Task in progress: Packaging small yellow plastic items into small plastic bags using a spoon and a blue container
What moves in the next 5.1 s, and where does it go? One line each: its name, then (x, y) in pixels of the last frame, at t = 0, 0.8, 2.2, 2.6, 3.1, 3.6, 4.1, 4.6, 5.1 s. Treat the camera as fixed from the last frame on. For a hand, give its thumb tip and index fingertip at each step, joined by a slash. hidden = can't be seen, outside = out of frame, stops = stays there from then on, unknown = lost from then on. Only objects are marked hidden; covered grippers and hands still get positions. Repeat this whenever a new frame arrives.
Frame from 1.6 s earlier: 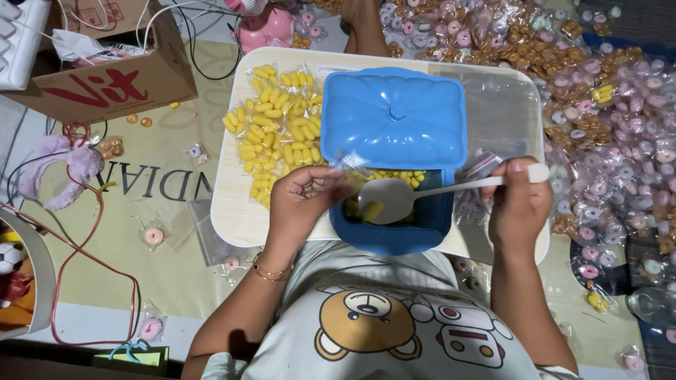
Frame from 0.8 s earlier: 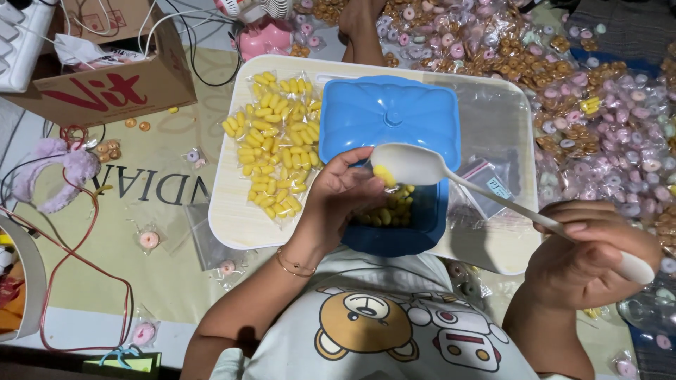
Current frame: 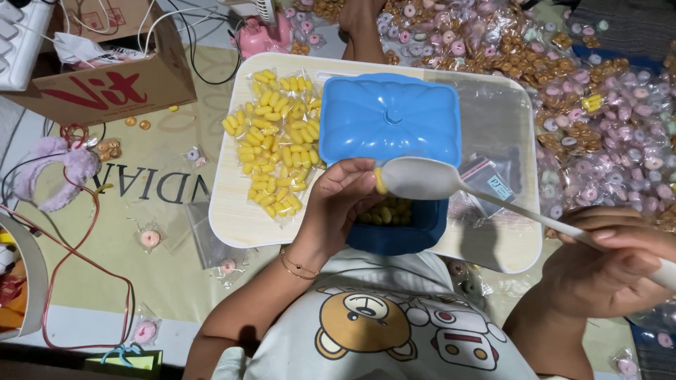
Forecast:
white plastic spoon: (502, 204) (503, 205) (430, 194) (428, 198) (504, 182) (500, 183) (504, 208) (508, 214) (514, 203)
small clear zip bag with yellow pieces: (375, 182) (374, 182) (358, 165) (358, 162) (358, 159) (379, 168) (376, 181) (381, 186) (382, 192)
left hand: (371, 179)/(372, 166) (376, 186)/(380, 166) (334, 180)/(340, 160) (334, 180)/(338, 160) (342, 177)/(346, 157) (371, 185)/(379, 160) (382, 197)/(379, 170) (384, 202)/(386, 178) (381, 198)/(387, 177)
right hand: (648, 265)/(604, 249) (628, 247)/(593, 236) (484, 182)/(467, 194) (492, 175)/(473, 187) (607, 159)/(596, 166) (598, 235)/(567, 217) (619, 239)/(579, 234) (644, 257)/(589, 240) (662, 256)/(613, 241)

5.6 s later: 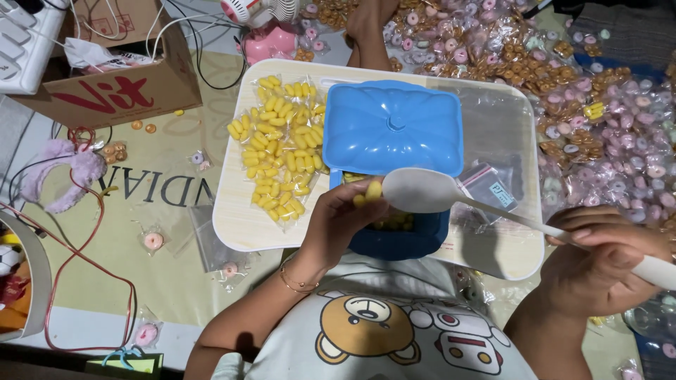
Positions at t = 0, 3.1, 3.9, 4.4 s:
white plastic spoon: (502, 213) (425, 209) (444, 201) (447, 209)
small clear zip bag with yellow pieces: (380, 190) (356, 199) (352, 194) (352, 191)
left hand: (386, 205)/(390, 185) (337, 206)/(339, 194) (337, 201)/(342, 190) (337, 197)/(342, 186)
right hand: (627, 251)/(580, 238) outside/(674, 243) (522, 226)/(505, 212) (514, 220)/(497, 213)

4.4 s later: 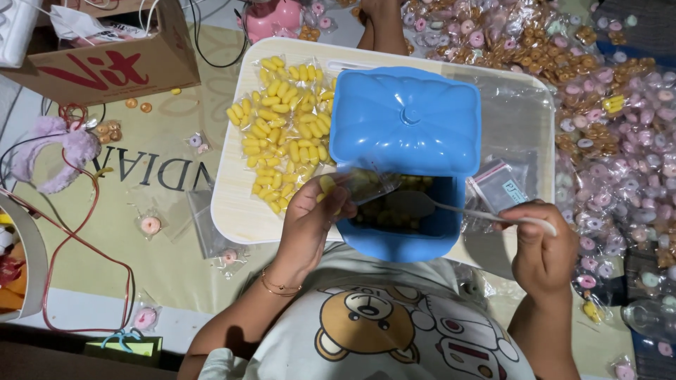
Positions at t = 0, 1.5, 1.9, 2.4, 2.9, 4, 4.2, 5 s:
white plastic spoon: (459, 210) (453, 205) (449, 213) (429, 212) (431, 211) (440, 212) (465, 211) (471, 215)
small clear zip bag with yellow pieces: (357, 185) (378, 149) (378, 157) (364, 155) (365, 155) (379, 165) (381, 163) (377, 158)
left hand: (340, 191)/(345, 178) (367, 161)/(368, 144) (366, 171)/(364, 151) (353, 167)/(351, 149) (355, 166)/(352, 150) (362, 170)/(363, 155) stops
right hand: (530, 224)/(510, 213) (551, 196)/(524, 199) (537, 195)/(509, 204) (478, 204)/(468, 211) (484, 202)/(471, 211) (511, 200)/(486, 210) (554, 203)/(522, 216) (541, 199)/(524, 216)

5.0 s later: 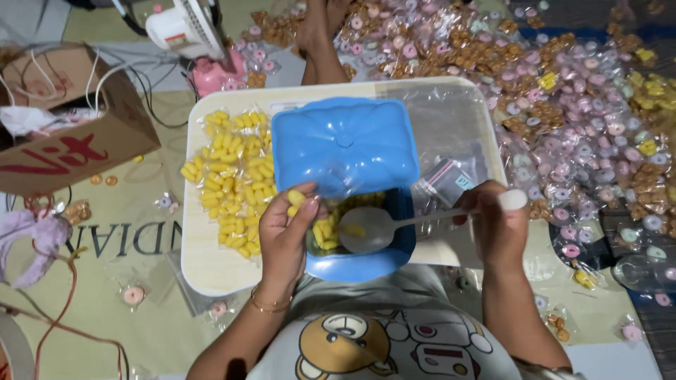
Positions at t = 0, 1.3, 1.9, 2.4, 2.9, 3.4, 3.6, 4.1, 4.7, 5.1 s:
white plastic spoon: (417, 220) (463, 218) (395, 201) (402, 207) (409, 210) (410, 213) (395, 210) (400, 205) (458, 151) (456, 169)
small clear zip bag with yellow pieces: (322, 187) (322, 185) (324, 186) (324, 184) (323, 185) (322, 184) (322, 182) (322, 184) (335, 175) (339, 180)
left hand: (312, 200)/(310, 184) (312, 199)/(312, 178) (318, 199)/(313, 178) (317, 198)/(312, 178) (317, 199)/(312, 178) (314, 198)/(311, 179) (314, 199)/(312, 179) (314, 199)/(311, 179) (323, 187)/(330, 160) (334, 194)/(340, 165)
right hand: (480, 189)/(469, 208) (589, 259)/(540, 235) (436, 178)/(426, 194) (455, 172)/(439, 192) (457, 169)/(447, 189) (463, 184)/(451, 200) (441, 189)/(431, 204) (459, 173)/(444, 191) (582, 195)/(529, 169) (559, 176)/(540, 175)

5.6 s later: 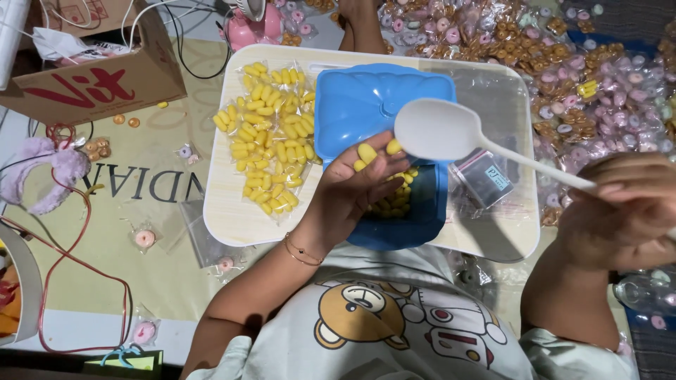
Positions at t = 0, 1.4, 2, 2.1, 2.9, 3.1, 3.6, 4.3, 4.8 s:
white plastic spoon: (512, 156) (547, 151) (417, 196) (424, 185) (442, 185) (434, 190) (433, 187) (441, 188) (474, 182)
small clear zip bag with yellow pieces: (384, 150) (367, 149) (359, 163) (361, 160) (362, 162) stops
left hand: (382, 161)/(391, 135) (359, 161)/(365, 136) (330, 162)/(354, 146) (332, 161)/(356, 145) (334, 161)/(356, 145) (334, 161)/(356, 145) (335, 162)/(357, 145) (337, 164)/(357, 145) (341, 165)/(360, 150)
right hand: (661, 216)/(608, 196) (661, 188)/(635, 198) (447, 193)/(443, 205) (463, 160)/(449, 182) (502, 163)/(480, 182) (486, 168)/(467, 185) (493, 158)/(470, 179) (511, 151)/(483, 172) (563, 149)/(533, 170)

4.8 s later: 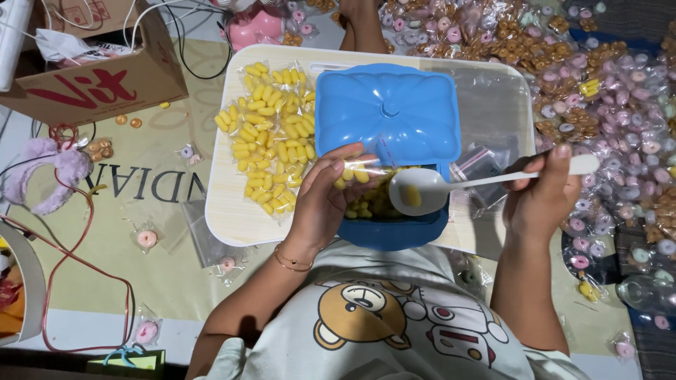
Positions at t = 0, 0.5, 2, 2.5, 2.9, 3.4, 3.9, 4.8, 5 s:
white plastic spoon: (475, 183) (518, 154) (440, 198) (435, 185) (457, 180) (460, 191) (465, 196) (474, 201) (481, 198)
small clear zip bag with yellow pieces: (365, 166) (366, 162) (349, 159) (344, 158) (346, 158) (352, 168) (361, 176) stops
left hand: (341, 166)/(360, 151) (336, 156)/(360, 144) (353, 163)/(354, 148) (348, 163)/(345, 149) (350, 164)/(346, 149) (359, 173)/(365, 158) (370, 189)/(375, 155) (380, 178)/(380, 162) (380, 184)/(383, 167)
right hand: (566, 149)/(535, 171) (658, 145)/(633, 163) (489, 264)/(479, 240) (490, 253)/(487, 228) (537, 247)/(522, 227) (549, 248)/(522, 225) (558, 243)/(529, 223) (570, 280)/(544, 250) (583, 274)/(553, 242)

